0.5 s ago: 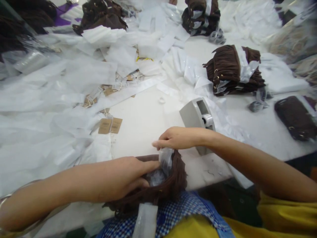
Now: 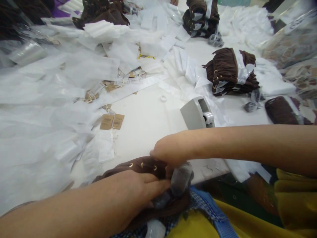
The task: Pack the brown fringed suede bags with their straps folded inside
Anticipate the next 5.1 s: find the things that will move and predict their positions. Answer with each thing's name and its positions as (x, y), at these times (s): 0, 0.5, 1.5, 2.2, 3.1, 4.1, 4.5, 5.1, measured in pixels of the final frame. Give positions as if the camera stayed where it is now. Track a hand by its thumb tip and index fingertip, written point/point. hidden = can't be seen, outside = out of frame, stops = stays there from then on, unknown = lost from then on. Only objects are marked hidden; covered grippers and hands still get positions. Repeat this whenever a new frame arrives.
brown fringed suede bag: (146, 192) (147, 182) (145, 168) (148, 179) (151, 187) (146, 165) (148, 173) (146, 171)
right hand: (161, 170)/(157, 167) (159, 148)/(153, 144) (153, 123)/(156, 129) (163, 170)/(155, 153) (184, 178)/(170, 173) (151, 155)/(147, 139) (163, 153)/(153, 147) (155, 164)/(147, 156)

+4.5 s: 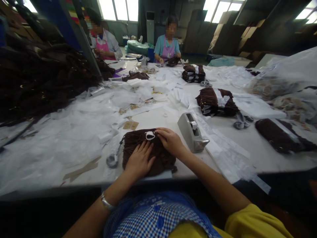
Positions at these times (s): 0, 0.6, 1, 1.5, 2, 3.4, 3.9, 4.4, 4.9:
brown fringed suede bag: (149, 153) (148, 153) (149, 152) (148, 152) (150, 151) (147, 150) (145, 149) (144, 148) (142, 147)
translucent white wrapping strip: hidden hidden hidden hidden hidden hidden (214, 130) (214, 105) (167, 139)
left hand: (154, 158)/(154, 145) (155, 157)/(153, 146) (155, 158)/(153, 149) (111, 161)/(104, 165) (149, 170)/(151, 159) (145, 176)/(157, 171) unknown
right hand: (158, 137)/(153, 133) (154, 148)/(149, 142) (178, 146)/(174, 145) (156, 164)/(153, 155) (180, 162)/(177, 156) (224, 135)/(222, 131) (210, 125)/(211, 124) (213, 100)/(211, 100) (153, 164)/(150, 151)

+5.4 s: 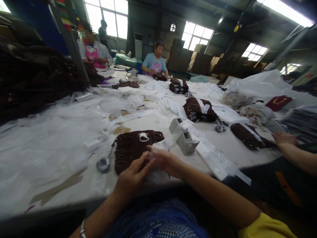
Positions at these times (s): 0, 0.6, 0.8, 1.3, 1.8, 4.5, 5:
brown fringed suede bag: (137, 151) (136, 152) (137, 150) (139, 151) (142, 152) (140, 143) (142, 138)
translucent white wrapping strip: (167, 143) (155, 142) (144, 140) (143, 144) (143, 144) (142, 137) (148, 147)
left hand: (145, 170)/(154, 161) (140, 174)/(153, 165) (138, 171)/(151, 162) (141, 177)/(150, 164) (142, 176)/(152, 165) (141, 160)/(146, 148) (144, 150)/(146, 134)
right hand: (154, 153)/(148, 147) (151, 136)/(142, 129) (139, 122)/(131, 120) (140, 132)/(142, 133) (148, 124)/(151, 120) (149, 139)/(149, 138) (149, 169)/(151, 167)

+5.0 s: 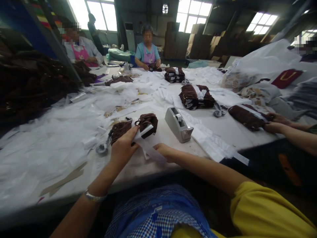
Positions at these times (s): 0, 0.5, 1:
brown fringed suede bag: (134, 130) (138, 137) (137, 138)
left hand: (137, 141)/(137, 126) (133, 159)/(146, 145) (135, 159)/(146, 147)
right hand: (144, 159)/(147, 157) (148, 183)/(150, 191) (145, 126)/(142, 124)

